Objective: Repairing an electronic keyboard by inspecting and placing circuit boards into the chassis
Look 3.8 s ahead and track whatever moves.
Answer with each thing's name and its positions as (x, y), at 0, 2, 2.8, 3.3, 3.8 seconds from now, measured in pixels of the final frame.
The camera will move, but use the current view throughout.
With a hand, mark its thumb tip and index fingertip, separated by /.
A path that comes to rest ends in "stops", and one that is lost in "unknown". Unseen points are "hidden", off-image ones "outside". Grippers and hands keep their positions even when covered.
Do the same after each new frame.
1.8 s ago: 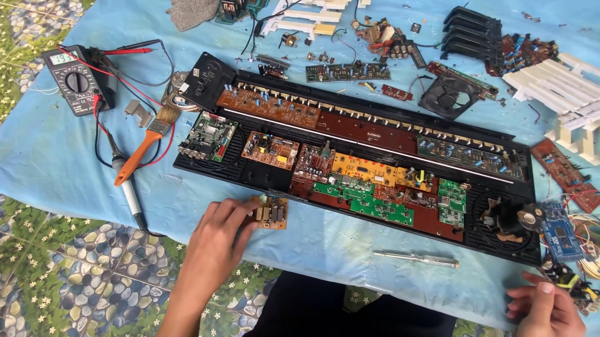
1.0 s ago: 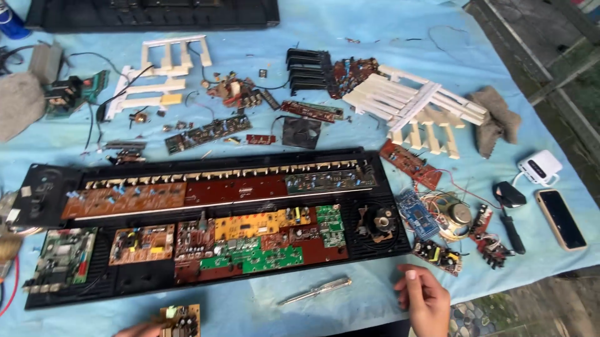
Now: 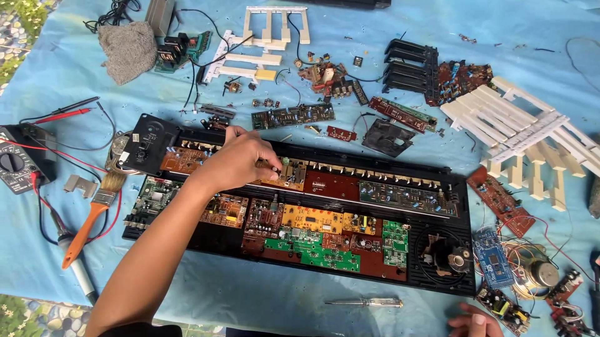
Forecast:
small tan circuit board: (284, 173) (284, 172) (270, 172) stops
left hand: (279, 181)/(281, 175) (259, 191)/(266, 151) (255, 190)/(258, 161) stops

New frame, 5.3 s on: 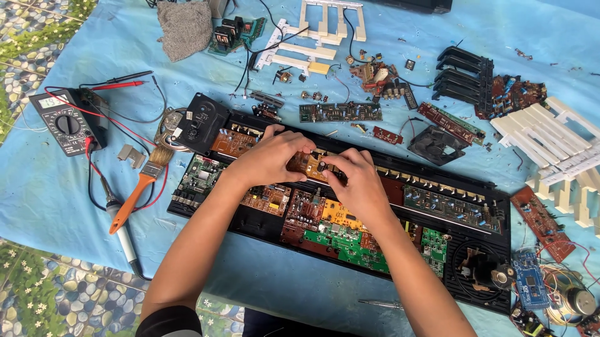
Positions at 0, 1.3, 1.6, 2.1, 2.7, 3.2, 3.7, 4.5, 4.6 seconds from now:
left hand: (304, 180)/(310, 153) (303, 181)/(308, 158) (302, 180)/(309, 157) (301, 181)/(307, 153) (303, 181)/(309, 153) (305, 180)/(311, 153) (307, 183)/(312, 149) (357, 128)/(370, 99) (390, 132)/(399, 110)
right hand: (328, 174)/(324, 162) (327, 175)/(323, 163) (328, 175)/(324, 162) (338, 180)/(339, 156) (429, 322)/(422, 304) outside outside outside/(460, 333) outside/(460, 332)

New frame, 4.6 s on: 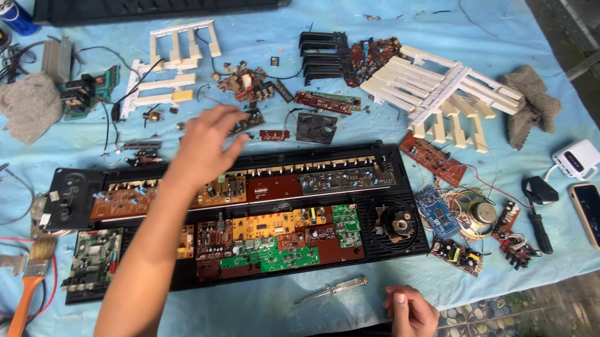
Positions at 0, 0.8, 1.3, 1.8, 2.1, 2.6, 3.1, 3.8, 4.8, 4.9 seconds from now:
brown circuit board with jacks and cream connector: (246, 86) (246, 86) (251, 91) (260, 77) (264, 154) (275, 184) (277, 187) (282, 178) (276, 173) (276, 173)
left hand: (247, 139)/(248, 116) (258, 64)/(244, 52) (243, 92)/(239, 85) (254, 74)/(248, 64) (253, 154)/(257, 140) (267, 186)/(271, 174) (269, 189)/(271, 178) (279, 182)/(271, 170) (278, 170)/(258, 179) (277, 171)/(257, 180)

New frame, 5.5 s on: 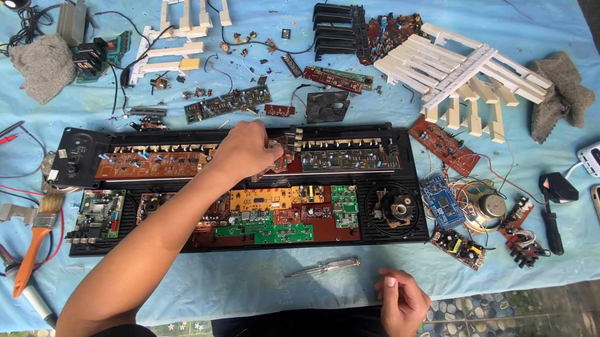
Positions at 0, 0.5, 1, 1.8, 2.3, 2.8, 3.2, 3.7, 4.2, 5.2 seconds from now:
brown circuit board with jacks and cream connector: (280, 152) (280, 150) (252, 89) (235, 87) stops
blue circuit board: (442, 202) (442, 202) (442, 202) (442, 202) (442, 202) (447, 201) (404, 158) (269, 159) (266, 162) (263, 164)
left hand: (282, 148)/(259, 158) (282, 145)/(263, 157) (245, 76)/(229, 79) (317, 205)/(278, 206) unknown
right hand: (392, 276)/(382, 273) (391, 277)/(380, 274) (392, 279)/(381, 278) (395, 277)/(386, 277) (455, 215)/(478, 197) (436, 214)/(471, 192) (393, 183)/(440, 138) (270, 177)/(265, 135) (267, 179)/(261, 142) (271, 180)/(260, 145)

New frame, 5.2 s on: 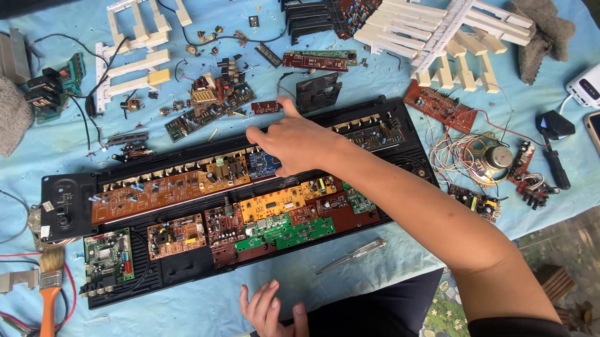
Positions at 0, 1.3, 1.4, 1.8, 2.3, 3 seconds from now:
right hand: (280, 178)/(261, 145) (283, 187)/(258, 152) stops

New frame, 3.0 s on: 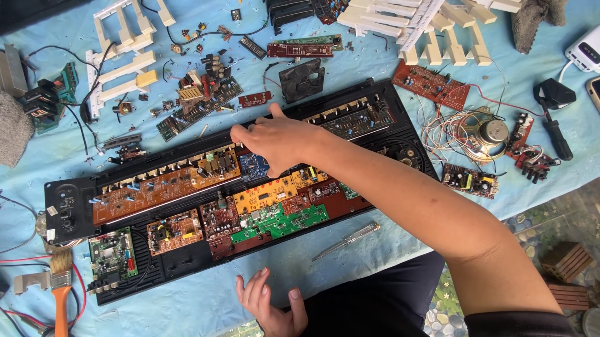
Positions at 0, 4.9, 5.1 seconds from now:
blue circuit board: (258, 164) (471, 94) (471, 94)
dark power board with yellow transformer: (470, 181) (496, 75) (446, 97)
left hand: (290, 291)/(264, 284) (255, 291)/(259, 278) (301, 291)/(270, 280)
right hand: (273, 177)/(244, 145) (510, 91)/(507, 64) (463, 113)/(456, 79)

